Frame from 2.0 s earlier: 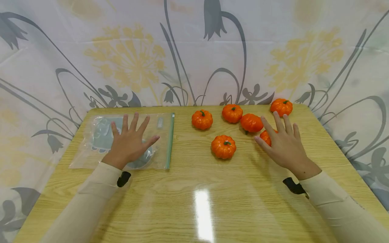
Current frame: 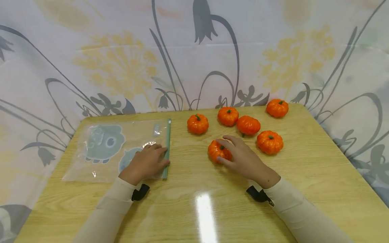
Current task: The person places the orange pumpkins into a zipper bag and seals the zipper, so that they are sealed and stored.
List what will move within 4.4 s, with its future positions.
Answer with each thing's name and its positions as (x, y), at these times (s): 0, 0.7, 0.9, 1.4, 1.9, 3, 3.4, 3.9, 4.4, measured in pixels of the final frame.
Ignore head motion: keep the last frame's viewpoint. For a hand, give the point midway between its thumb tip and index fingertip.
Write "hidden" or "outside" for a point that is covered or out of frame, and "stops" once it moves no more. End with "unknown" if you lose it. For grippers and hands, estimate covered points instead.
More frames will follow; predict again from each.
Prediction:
clear zipper bag with blue cartoon print: (120, 150) (125, 155) (126, 154) (130, 157) (132, 158) (132, 157) (134, 156) stops
small orange pumpkin: (220, 151) (219, 152) (218, 152) (218, 152) (219, 152) (216, 153) (216, 153) (214, 154) (203, 150)
left hand: (171, 155) (176, 160) (178, 160) (182, 163) (182, 162) (178, 161) (179, 161) (181, 160) (182, 158)
right hand: (218, 149) (216, 152) (216, 152) (217, 152) (217, 153) (216, 153) (216, 153) (214, 154) (203, 151)

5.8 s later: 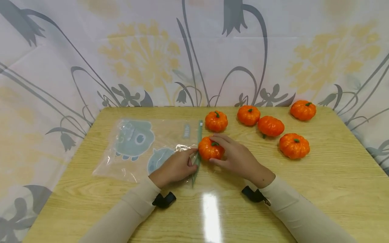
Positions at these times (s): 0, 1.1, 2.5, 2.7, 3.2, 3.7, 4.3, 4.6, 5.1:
left hand: (200, 158) (198, 152) (203, 148) (203, 148) stops

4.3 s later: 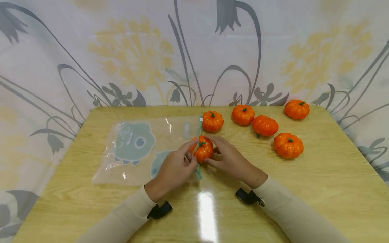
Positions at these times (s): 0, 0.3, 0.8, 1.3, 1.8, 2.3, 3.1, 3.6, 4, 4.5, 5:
small orange pumpkin: (201, 149) (200, 150) (198, 151) (195, 151) (192, 149) stops
right hand: (206, 148) (206, 149) (206, 150) (206, 151) (204, 152) (204, 154) (208, 152) (219, 130) (216, 119) (213, 120) (215, 124)

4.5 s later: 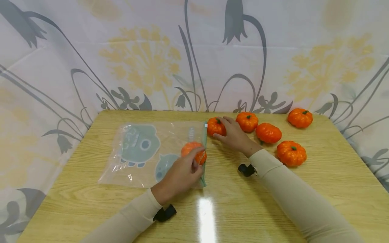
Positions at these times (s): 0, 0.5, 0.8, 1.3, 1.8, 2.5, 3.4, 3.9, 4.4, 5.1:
small orange pumpkin: (217, 128) (218, 132) (219, 135) (221, 141) (220, 143) (221, 143) (218, 145) (217, 145) (216, 145) (214, 147)
right hand: (217, 126) (219, 130) (220, 133) (222, 139) (222, 142) (222, 142) (218, 144) (217, 145) (215, 145) (213, 146)

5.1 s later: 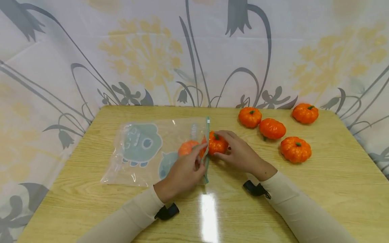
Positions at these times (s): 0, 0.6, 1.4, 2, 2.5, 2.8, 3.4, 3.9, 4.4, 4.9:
small orange pumpkin: (190, 153) (189, 153) (188, 153) (186, 154) (185, 154) (183, 154) (184, 154) (183, 155) (179, 155) (179, 155)
small orange pumpkin: (216, 143) (215, 144) (213, 145) (211, 145) (210, 145) (208, 145) (208, 144) (207, 144) (205, 144) (203, 144)

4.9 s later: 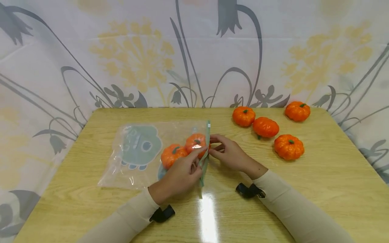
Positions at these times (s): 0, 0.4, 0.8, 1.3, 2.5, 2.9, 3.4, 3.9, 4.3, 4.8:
right hand: (208, 143) (210, 144) (214, 139) (219, 135) (241, 124) (248, 122) (252, 122) (257, 122) stops

